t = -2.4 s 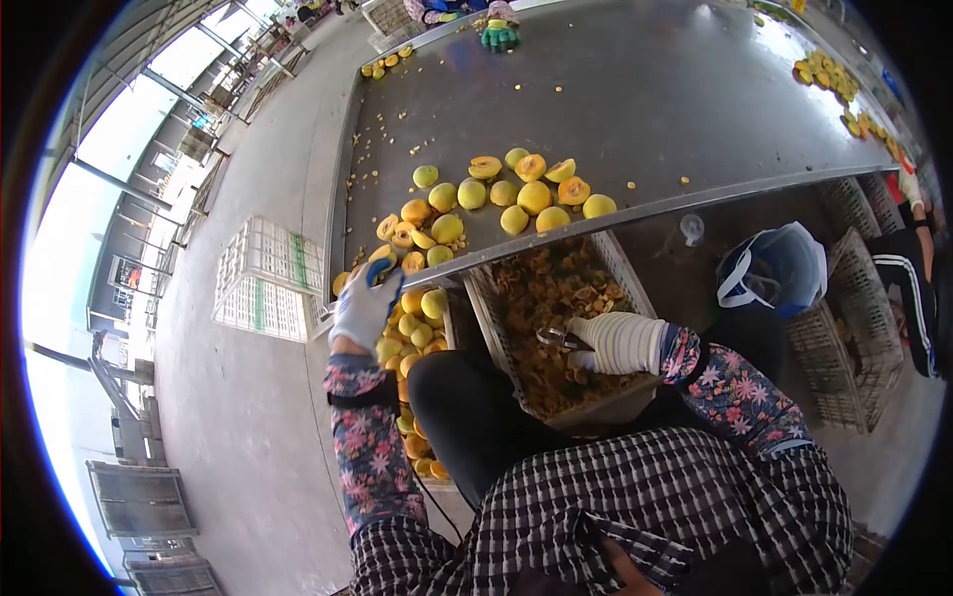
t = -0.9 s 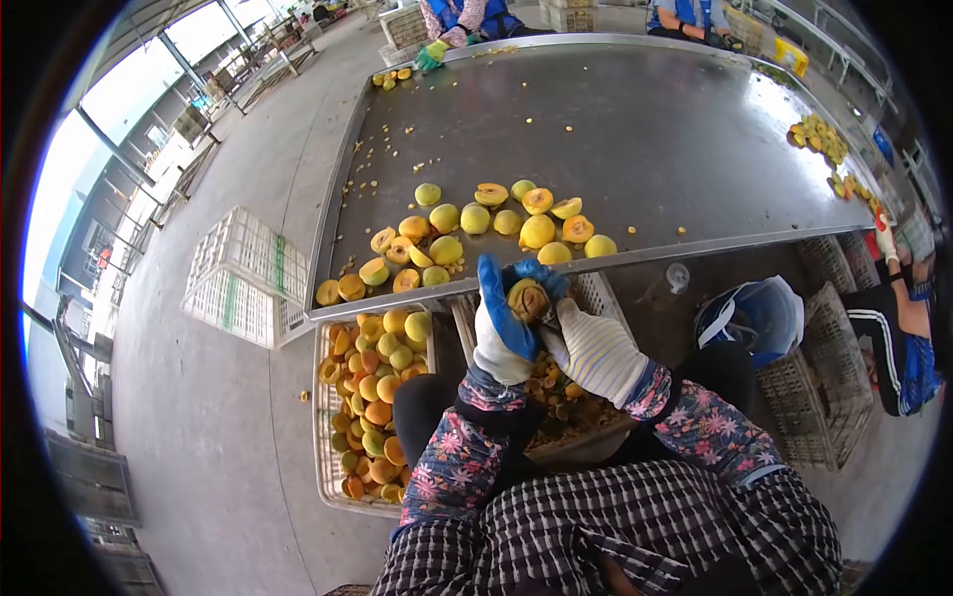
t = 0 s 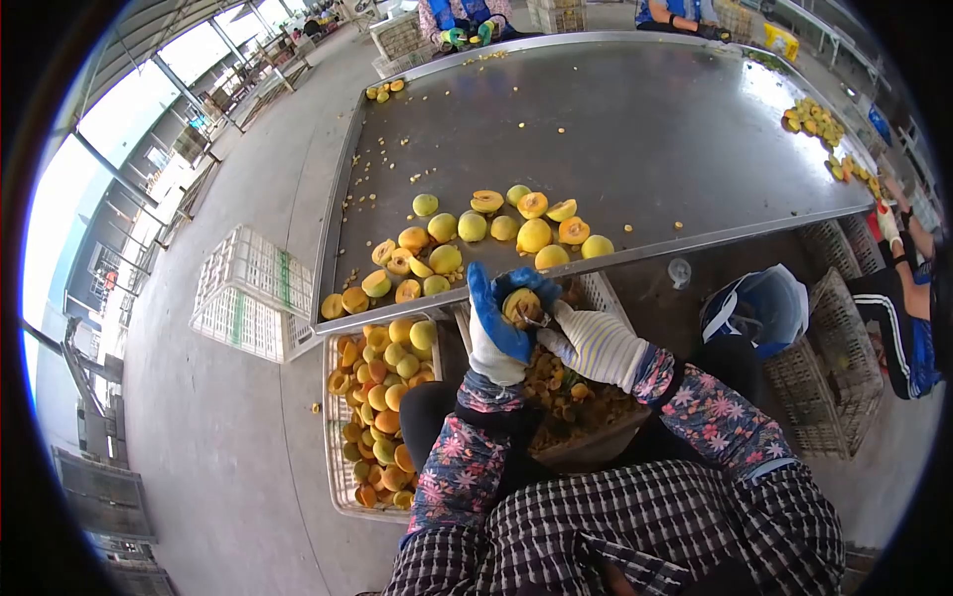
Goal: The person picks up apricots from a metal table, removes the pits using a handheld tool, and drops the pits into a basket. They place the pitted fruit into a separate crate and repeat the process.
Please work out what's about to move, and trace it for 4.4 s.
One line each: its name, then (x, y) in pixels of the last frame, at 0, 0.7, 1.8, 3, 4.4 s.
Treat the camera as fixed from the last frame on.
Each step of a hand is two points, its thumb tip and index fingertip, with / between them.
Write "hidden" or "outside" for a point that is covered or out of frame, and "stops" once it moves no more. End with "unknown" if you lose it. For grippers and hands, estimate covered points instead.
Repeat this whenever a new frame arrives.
metal pitting tool: (538, 323) (545, 334) (550, 341) (600, 347) (542, 309)
yellow apricot half: (551, 258) (551, 258) (551, 258) hidden (521, 293)
left hand: (475, 273)/(522, 274) (495, 281)/(528, 287) (501, 261)/(525, 286) (573, 251)/(535, 219) (484, 274)/(514, 259)
right hand: (541, 336)/(550, 313) (538, 352)/(543, 329) (556, 359)/(551, 339) (594, 343)/(601, 323) (540, 326)/(548, 297)

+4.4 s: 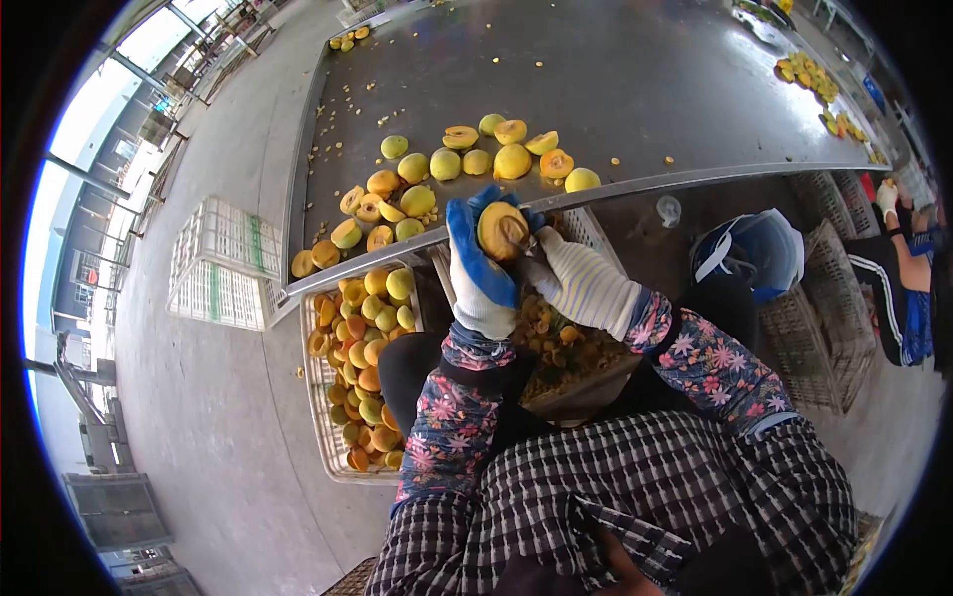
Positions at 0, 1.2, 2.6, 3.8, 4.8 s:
metal pitting tool: (527, 247) (531, 246) (543, 264) (553, 316) (523, 247)
yellow apricot half: (502, 229) (510, 232) (523, 248) hidden hidden
orange apricot half: (557, 164) (557, 164) (557, 164) (568, 161) (502, 231)
left hand: (459, 210)/(492, 192) (474, 207)/(509, 195) (490, 200)/(530, 215) (562, 159)/(566, 140) (489, 212)/(483, 188)
right hand: (526, 267)/(534, 234) (536, 277)/(537, 255) (546, 269)/(543, 306) (574, 329)/(556, 304) (530, 271)/(538, 240)

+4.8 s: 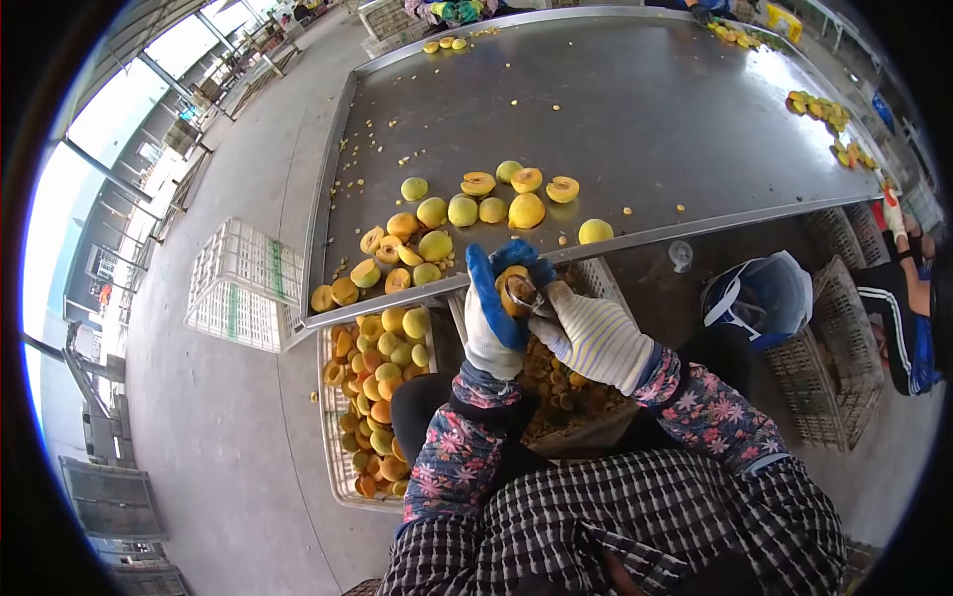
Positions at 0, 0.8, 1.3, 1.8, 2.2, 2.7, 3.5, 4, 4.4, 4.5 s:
metal pitting tool: (533, 304) (537, 304) (536, 321) (536, 326) (545, 320) (544, 335) (570, 369) (570, 361) (542, 297) (539, 298)
orange apricot half: (514, 289) (518, 291) (521, 306) (524, 311) (528, 311) (510, 300) hidden hidden hidden hidden
yellow-green apricot half: (596, 231) (596, 231) (596, 231) (596, 231) (596, 231) (596, 231) (543, 223) (498, 219) (512, 282) (514, 282)
left hand: (502, 271)/(498, 245) (466, 274)/(516, 255) (532, 296)/(511, 242) (510, 266)/(528, 267) (522, 274)/(534, 268) (508, 274)/(495, 247) (610, 223)/(587, 212) (474, 195)/(510, 190) (505, 271)/(496, 241) (503, 271)/(501, 241)
right hand: (538, 328)/(548, 298) (536, 332)/(533, 322) (539, 344)/(532, 333) (535, 345)/(533, 331) (547, 326)/(551, 359) (554, 358)/(560, 361) (578, 381)/(586, 376) (579, 375)/(574, 355) (548, 325)/(560, 302) (544, 324)/(558, 300)

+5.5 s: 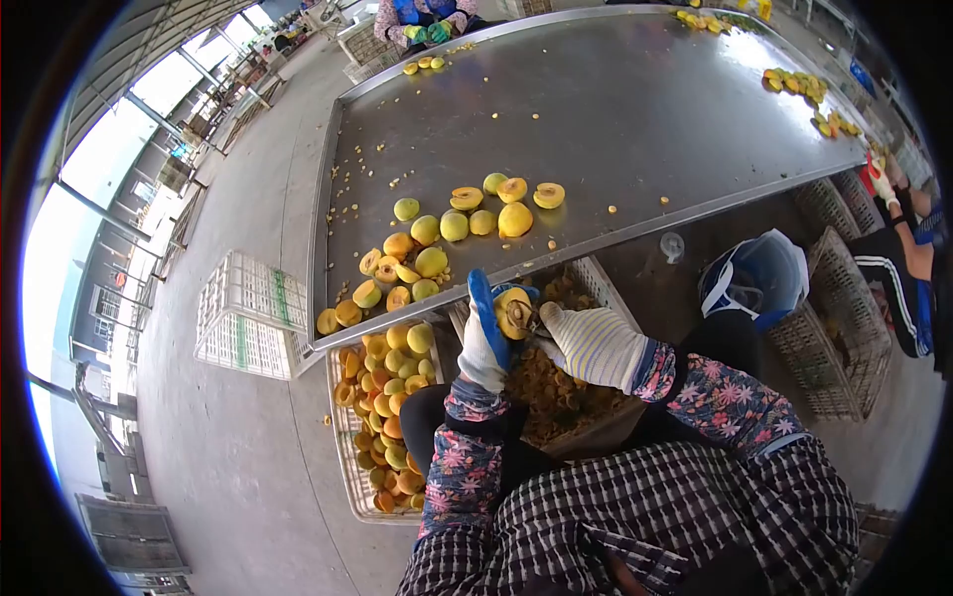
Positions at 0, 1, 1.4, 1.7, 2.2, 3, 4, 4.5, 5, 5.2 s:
metal pitting tool: (533, 323) (527, 318) (531, 324) (523, 327) (478, 372) (523, 331) (549, 282) (586, 225) (521, 265) (525, 259)
yellow-green apricot half: (514, 311) (515, 300) (521, 306) (513, 305) (475, 342) (407, 328) hidden hidden hidden hidden
large yellow apricot half: (515, 219) (515, 219) (515, 219) (515, 219) (515, 219) (515, 219) (515, 219) (518, 215) (498, 275) (494, 268)
left hand: (487, 285)/(517, 283) (483, 272)/(518, 275) (500, 270)/(530, 282) (496, 274)/(512, 268) (443, 298)/(472, 295) (372, 297)/(407, 291) (417, 277)/(409, 264) (532, 218)/(516, 203) (467, 251)/(494, 238) (464, 259)/(476, 226)
right hand: (545, 344)/(552, 322) (534, 345)/(531, 324) (533, 347)/(533, 347) (518, 347)/(521, 350) (489, 366)/(494, 398) (542, 357)/(539, 331) (562, 303)/(565, 280) (585, 248)/(583, 245) (532, 290)/(534, 267) (525, 288)/(522, 263)

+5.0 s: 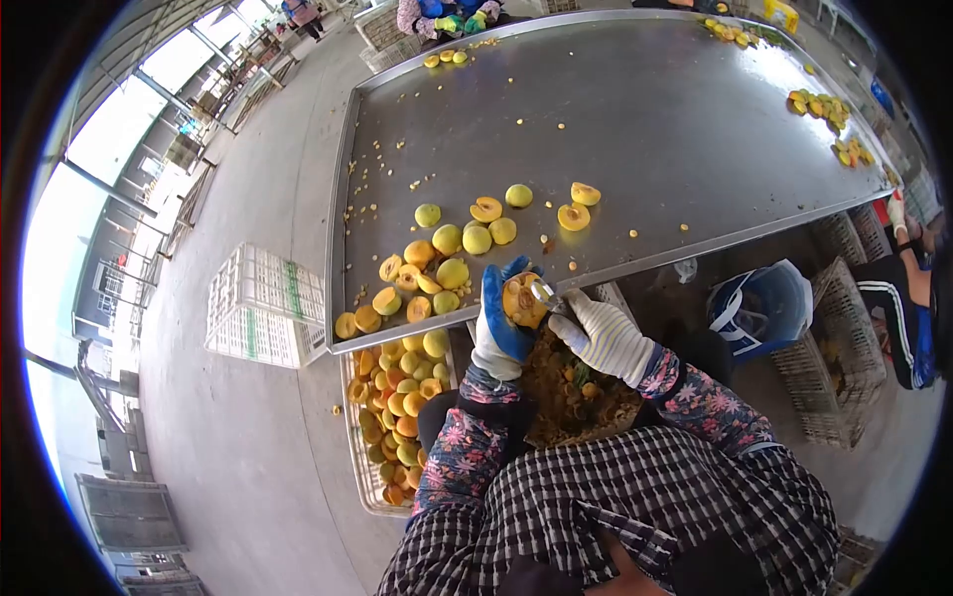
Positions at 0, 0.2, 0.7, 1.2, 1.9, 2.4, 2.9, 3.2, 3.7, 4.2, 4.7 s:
metal pitting tool: (548, 297) (553, 293) (548, 308) (552, 322) (548, 339) (543, 354) (550, 344) (565, 374) (569, 393) (563, 388) (506, 317)
large yellow apricot half: (523, 298) (523, 296) (524, 307) (538, 307) (536, 322) (541, 327) (545, 317) (519, 316) hidden hidden hidden
small orange apricot half: (429, 283) (429, 283) (429, 283) (429, 283) (429, 283) (429, 283) (429, 283) (429, 283) (429, 283) (427, 284) (479, 309)
left hand: (497, 278)/(521, 263) (498, 293)/(507, 256) (490, 297)/(517, 282) (515, 298)/(529, 283) (513, 302)/(533, 293) (515, 293)/(538, 298) (516, 285)/(538, 293) (481, 294)/(505, 294) (381, 346)/(376, 344) (432, 299)/(415, 288) (445, 288)/(468, 285)
right hand: (557, 322)/(560, 298) (551, 320)/(550, 295) (553, 332)/(557, 306) (555, 348)/(562, 325) (550, 363)/(547, 349) (542, 365)/(540, 372) (551, 361)/(546, 366) (574, 395)/(574, 376) (588, 402)/(569, 379) (576, 398)/(566, 367) (513, 350)/(514, 319)

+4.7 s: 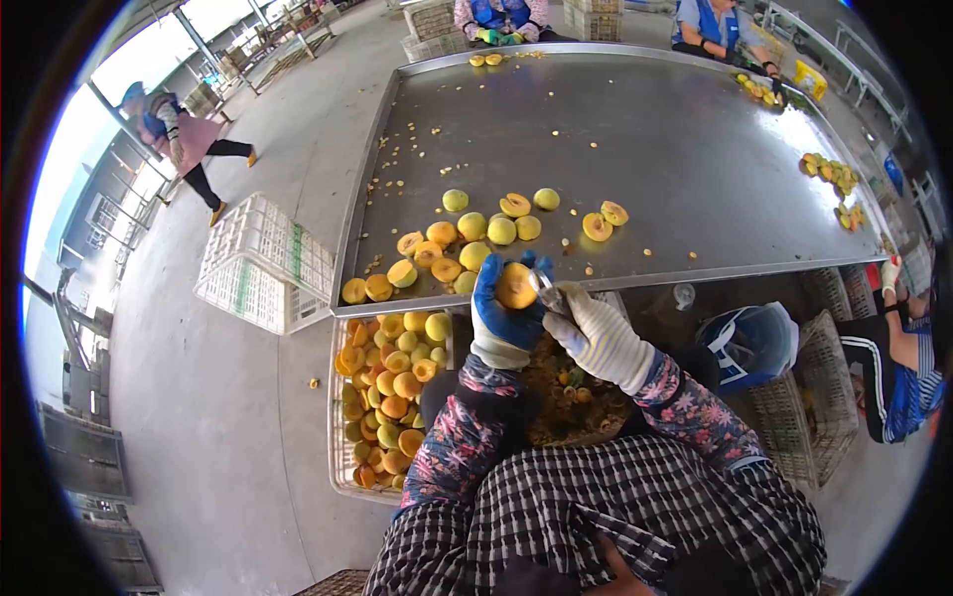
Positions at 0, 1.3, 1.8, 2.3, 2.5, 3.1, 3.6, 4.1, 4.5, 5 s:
metal pitting tool: (546, 292) (551, 316) (570, 323) (592, 375) (577, 379) (565, 338) (550, 307) (552, 321) stops
small orange apricot half: (515, 285) (535, 300) (559, 305) hidden hidden hidden hidden hidden hidden hidden
greenish apricot half: (475, 255) (475, 255) (475, 255) (475, 255) (478, 255) (476, 241) (532, 291) (536, 297) (538, 296) (552, 301)
left hand: (485, 259)/(508, 260) (516, 272)/(544, 277) (542, 269)/(568, 277) (444, 283)/(431, 273) (480, 251)/(464, 236) (452, 223)/(477, 218) (539, 288)/(535, 263) (505, 277)/(538, 273) (521, 280)/(535, 269) (551, 290)/(551, 278)
right hand: (549, 325)/(552, 296) (549, 331)/(541, 318) (583, 324)/(572, 354) (603, 391)/(600, 359) (588, 393)/(585, 361) (578, 364)/(578, 339) (551, 333)/(562, 302) (550, 344)/(554, 321) (550, 337)/(542, 316) (553, 335)/(557, 328)

